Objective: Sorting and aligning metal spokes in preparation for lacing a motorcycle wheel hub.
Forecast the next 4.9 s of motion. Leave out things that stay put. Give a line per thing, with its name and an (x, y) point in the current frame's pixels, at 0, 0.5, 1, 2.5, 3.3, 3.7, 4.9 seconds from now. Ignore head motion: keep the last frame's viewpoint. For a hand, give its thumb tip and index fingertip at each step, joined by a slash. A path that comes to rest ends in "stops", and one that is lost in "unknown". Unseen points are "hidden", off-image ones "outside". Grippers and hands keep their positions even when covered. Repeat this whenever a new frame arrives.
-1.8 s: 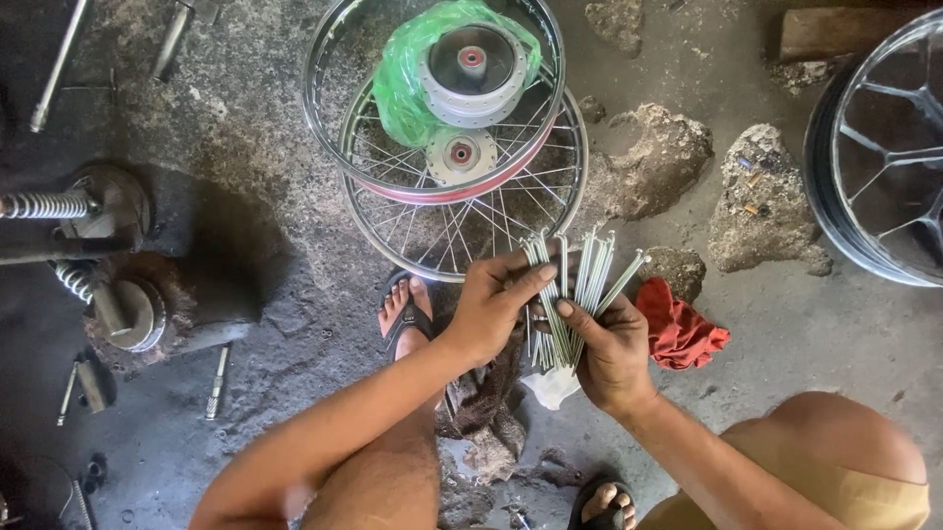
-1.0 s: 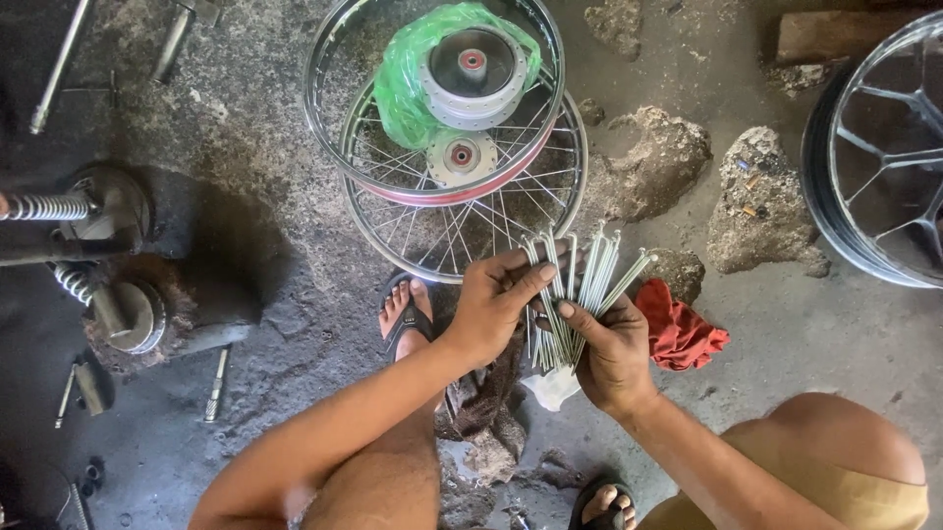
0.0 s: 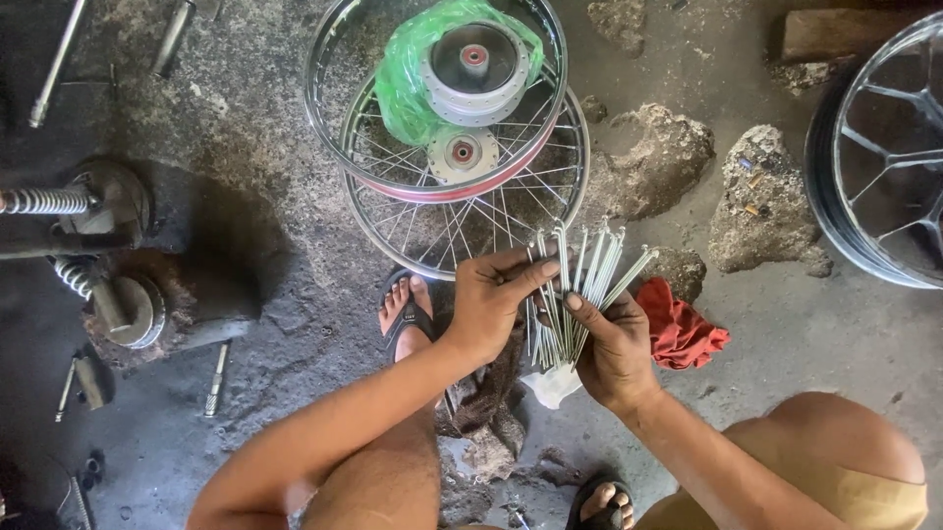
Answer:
bundle of silver metal spokes: (570, 296) (570, 296) (567, 298) (566, 298) (557, 297) (549, 302) (537, 307)
left hand: (550, 265)/(546, 249) (557, 265)/(555, 254) (553, 265)/(549, 257) (555, 260)/(553, 260) (521, 236)/(537, 251) (528, 241)/(552, 229) (572, 276)/(564, 279)
right hand: (568, 300)/(582, 288) (554, 306)/(575, 288) (547, 306)/(571, 288) (551, 301)/(573, 286) (538, 307)/(562, 295) (530, 320)/(544, 302) (548, 301)/(538, 315)

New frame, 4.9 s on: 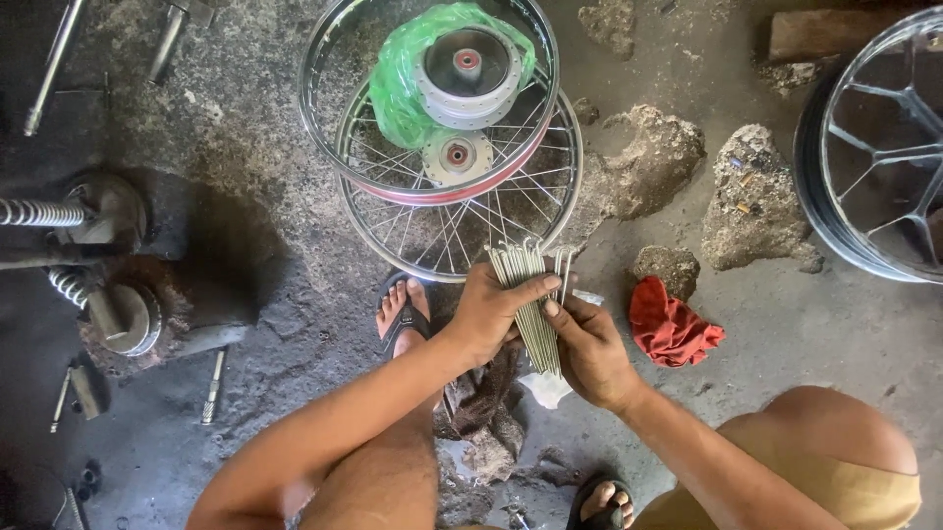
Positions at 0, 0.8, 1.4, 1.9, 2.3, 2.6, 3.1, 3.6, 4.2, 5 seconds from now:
bundle of silver metal spokes: (532, 306) (529, 297) (530, 301) (534, 302) (531, 302) (533, 300) (533, 301) (537, 300) (538, 298) (552, 283)
left hand: (566, 275)/(558, 278) (548, 263)/(548, 245) (544, 269)/(550, 263) (550, 267)/(568, 244) (548, 264)/(558, 237) (545, 269)/(555, 241) (554, 276)/(570, 244) (555, 269)/(578, 248) (542, 265)/(561, 251) (565, 248)/(567, 259)
right hand: (543, 300)/(533, 314) (548, 285)/(538, 304) (544, 276)/(547, 305) (556, 290)/(549, 308) (542, 297)/(540, 308) (553, 291)/(544, 306) (540, 297)/(541, 304) (560, 295)/(552, 306) (552, 294)/(549, 291) (564, 278)/(572, 269)

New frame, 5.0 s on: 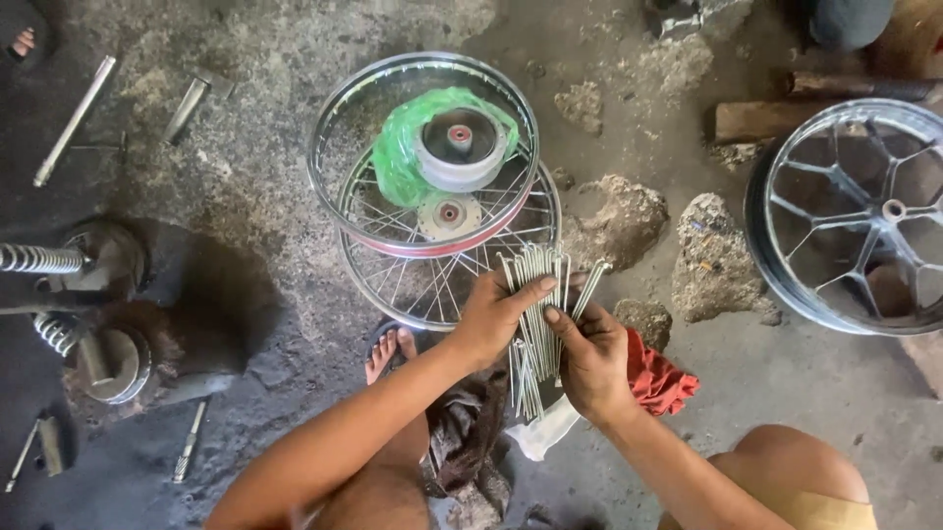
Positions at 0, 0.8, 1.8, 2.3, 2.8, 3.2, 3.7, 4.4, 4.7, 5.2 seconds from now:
bundle of silver metal spokes: (538, 312) (544, 310) (542, 316) (540, 316) (542, 316) (543, 315) (542, 316) (525, 349) (531, 354) (570, 344)
left hand: (549, 280)/(551, 291) (552, 271)/(554, 301) (545, 283)/(570, 277) (556, 283)/(567, 278) (551, 282)/(553, 273) (548, 285)/(551, 276) (552, 282)/(557, 280) (541, 291)/(516, 305) (554, 322)/(550, 313) (496, 299)/(516, 318)
right hand: (548, 307)/(555, 300) (557, 308)/(562, 301) (545, 316)/(557, 303) (547, 315)/(560, 304) (550, 316)/(560, 306) (553, 317)/(564, 307) (552, 317)/(561, 306) (514, 350)/(513, 337) (528, 352)/(528, 347) (529, 315)/(516, 333)

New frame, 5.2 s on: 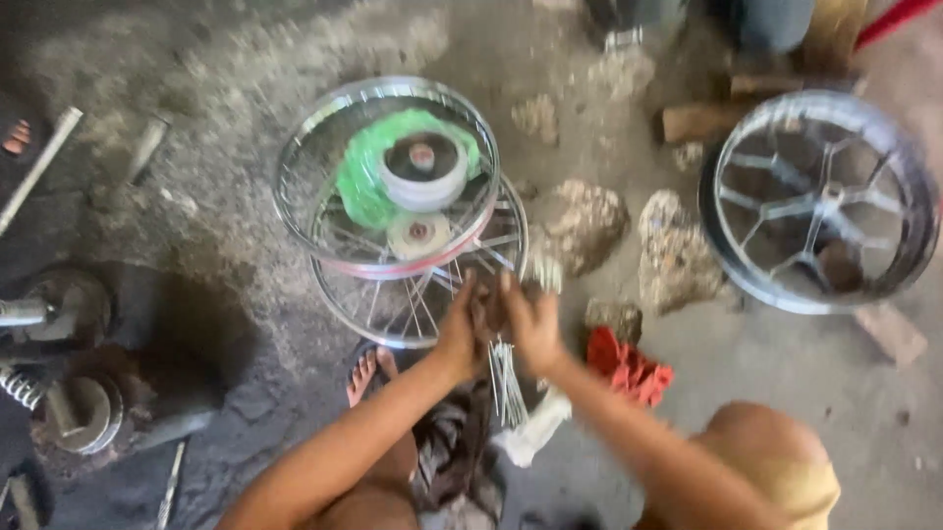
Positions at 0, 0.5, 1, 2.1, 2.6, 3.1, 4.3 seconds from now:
bundle of silver metal spokes: (545, 306) (588, 271) (578, 272) (515, 263) (479, 256) (474, 262) (435, 288)
left hand: (469, 273)/(491, 289) (461, 273)/(476, 282) (464, 268)/(479, 278) (501, 248)/(489, 234) (488, 217)/(485, 237) (477, 224)/(470, 237) (433, 244)/(440, 261)
right hand: (501, 283)/(492, 303) (577, 270)/(586, 274) (562, 268)/(577, 263) (507, 259)/(505, 262) (498, 254)/(488, 247) (495, 246)/(488, 243) (555, 186)/(540, 176)

